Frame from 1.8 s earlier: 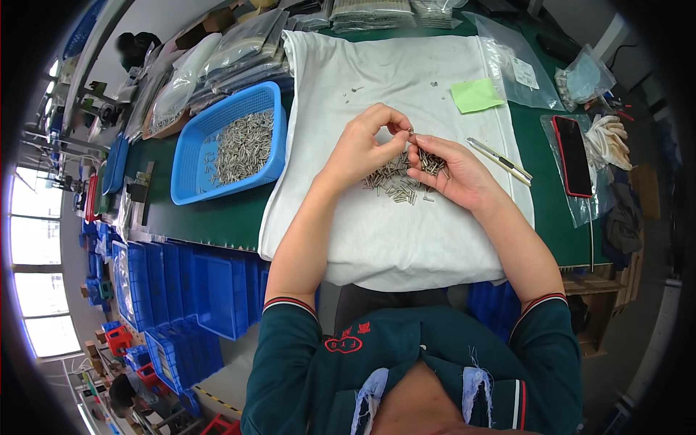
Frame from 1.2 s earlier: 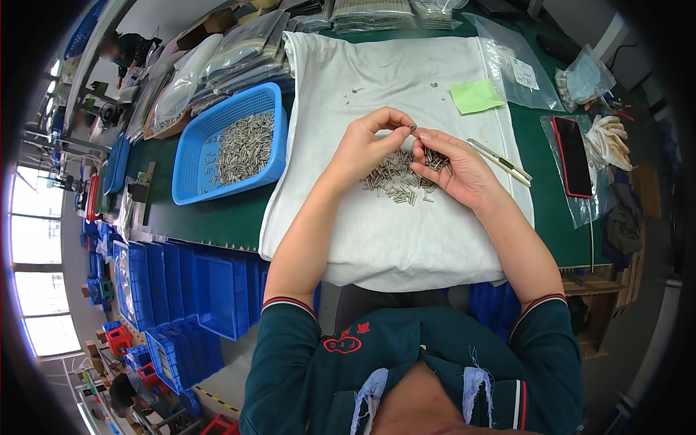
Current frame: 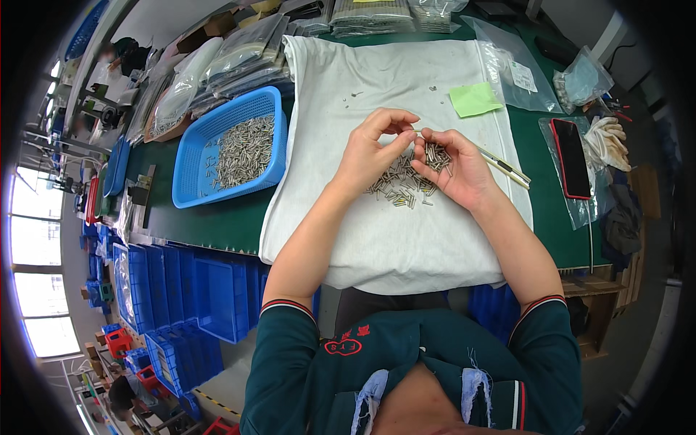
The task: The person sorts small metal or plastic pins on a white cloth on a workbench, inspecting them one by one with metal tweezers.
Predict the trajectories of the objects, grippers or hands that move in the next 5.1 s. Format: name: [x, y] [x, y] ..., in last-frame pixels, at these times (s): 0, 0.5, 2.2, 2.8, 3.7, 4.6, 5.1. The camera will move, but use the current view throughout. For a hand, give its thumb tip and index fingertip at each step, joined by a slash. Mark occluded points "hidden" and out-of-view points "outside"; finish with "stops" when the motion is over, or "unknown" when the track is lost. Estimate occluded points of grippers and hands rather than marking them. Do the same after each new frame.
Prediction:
cream-handled tweezers: [499, 166] [499, 166] hidden [492, 156] [482, 166] [492, 167] [490, 173]
left hand: [412, 136]/[413, 121] [411, 145]/[421, 111] [402, 108]/[399, 103] [407, 117]/[411, 111] [434, 142]/[439, 138] [432, 140]/[438, 134] [428, 136]/[431, 126]
right hand: [436, 127]/[422, 134] [427, 139]/[413, 144] [295, 51]/[289, 63] [497, 159]/[504, 146] [480, 170]/[477, 156] [488, 168]/[484, 155] [474, 157]/[475, 143]

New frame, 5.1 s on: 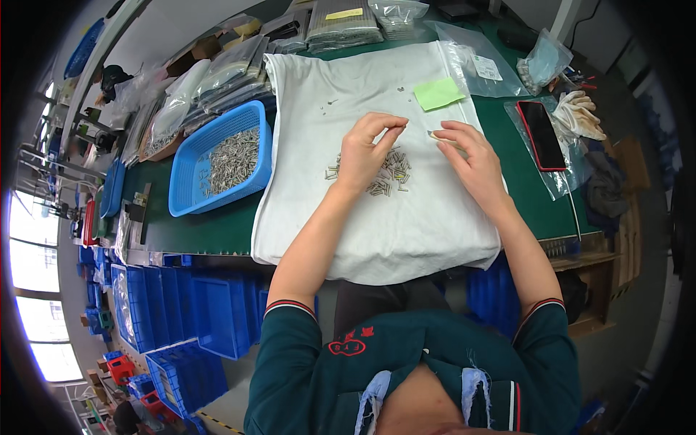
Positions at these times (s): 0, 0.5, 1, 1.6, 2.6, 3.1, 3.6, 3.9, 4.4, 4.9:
cream-handled tweezers: [450, 144] [465, 146] stops
small bunch of metal pins: hidden hidden [427, 115] [393, 131] [393, 126] [392, 125] [405, 123] [417, 131] [421, 132] [409, 146]
left hand: [399, 130]/[401, 121] [387, 134]/[388, 118] [390, 175]/[393, 167] [382, 134]/[384, 129] [389, 131]/[393, 116] [389, 130]/[393, 115] [388, 133]/[390, 119] [373, 145]/[372, 144] [365, 174]/[365, 165] [376, 135]/[379, 128]
right hand: [445, 145]/[445, 132] [413, 112]/[405, 118] [429, 104]/[419, 103] [400, 125]/[390, 131] [401, 120]/[394, 133] [404, 120]/[392, 130] [413, 115]/[403, 122] [420, 110]/[408, 112] [418, 112]/[407, 115] [399, 129]/[388, 132]

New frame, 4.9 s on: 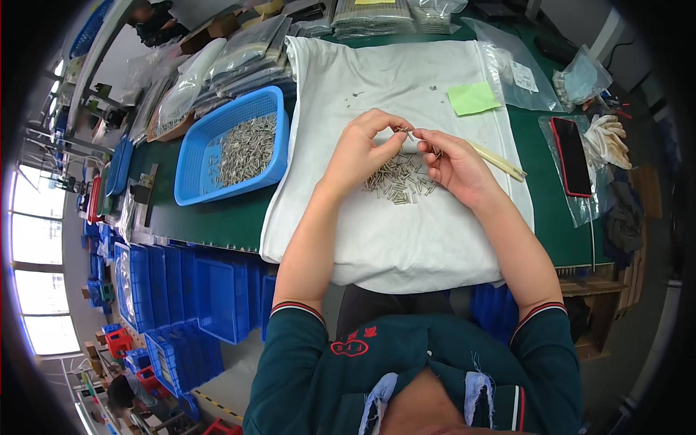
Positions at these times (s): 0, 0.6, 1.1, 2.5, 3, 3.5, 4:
small bunch of metal pins: [437, 152] hidden hidden [433, 156] [432, 158] [430, 148] [428, 139]
left hand: [403, 137]/[407, 129] [411, 138]/[415, 129] [413, 143]/[418, 130] [411, 133]/[418, 120] [408, 136]/[408, 127] [417, 134]/[420, 125] [376, 8]/outside

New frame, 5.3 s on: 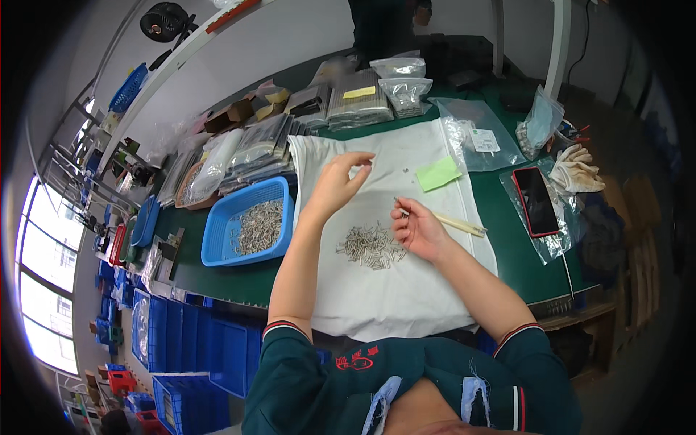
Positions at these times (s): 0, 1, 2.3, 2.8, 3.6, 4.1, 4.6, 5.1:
small bunch of metal pins: [405, 212] [418, 219] hidden hidden hidden hidden hidden [417, 218]
left hand: [368, 170]/[371, 159] [384, 257]/[383, 246] [385, 223]/[383, 217] [390, 221]/[390, 216] [394, 225]/[393, 221] [397, 220]/[399, 215] stops
right hand: [401, 198]/[399, 205] [414, 202]/[418, 215] [394, 214]/[394, 221] [399, 211]/[399, 214] [395, 218]/[401, 221] [400, 210]/[402, 212] [408, 199]/[396, 210] [398, 213]/[397, 214]

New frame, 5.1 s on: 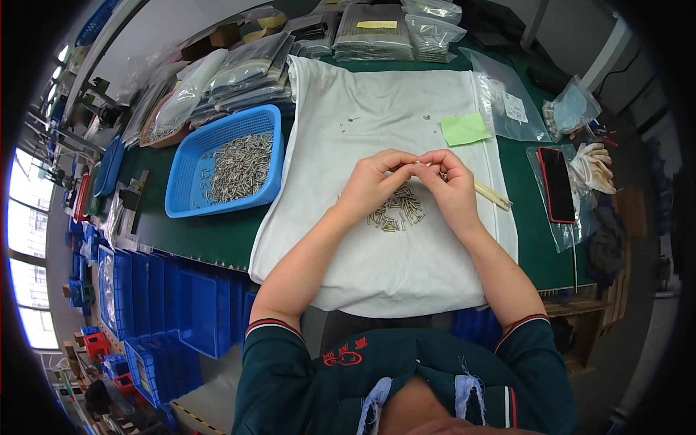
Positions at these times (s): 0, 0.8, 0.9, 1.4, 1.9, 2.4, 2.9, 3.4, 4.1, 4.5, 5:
left hand: [411, 167]/[417, 162] [409, 166]/[413, 148] [410, 169]/[413, 147] [402, 163]/[411, 149] [417, 168]/[417, 155] [409, 159]/[407, 153] [410, 164]/[409, 158] [411, 163]/[411, 158] [416, 173]/[423, 151] [420, 171]/[427, 151] [405, 163]/[413, 154]
right hand: [421, 164]/[417, 166] [427, 154]/[420, 163] [418, 159]/[416, 170] [430, 151]/[426, 159] [428, 155]/[421, 162] [422, 160]/[416, 160] [419, 164]/[418, 164] [429, 153]/[424, 163] [441, 151]/[437, 156] stops

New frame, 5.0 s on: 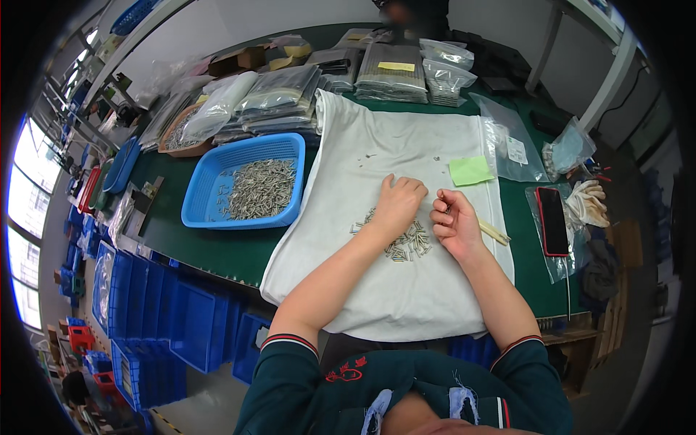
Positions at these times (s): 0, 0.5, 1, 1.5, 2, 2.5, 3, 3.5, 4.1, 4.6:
small bunch of metal pins: [445, 207] [447, 205] [445, 206] [445, 206] [449, 207] [462, 198] [463, 199] [464, 199] hidden hidden
left hand: [414, 200]/[422, 192] [417, 204]/[418, 202] [417, 205]/[417, 203] [419, 212]/[418, 206] [410, 216]/[409, 212] [395, 217]/[394, 210] [412, 221]/[411, 219] [419, 251]/[419, 243] [417, 210]/[416, 202] [423, 206]/[422, 199]
right hand: [445, 190]/[441, 195] [447, 191]/[443, 195] [445, 192]/[441, 195] [444, 190]/[440, 194] [449, 186]/[442, 191] [464, 181]/[455, 177] [467, 177]/[457, 181] [467, 178]/[455, 182] [446, 186]/[435, 195] [433, 195]/[427, 204]

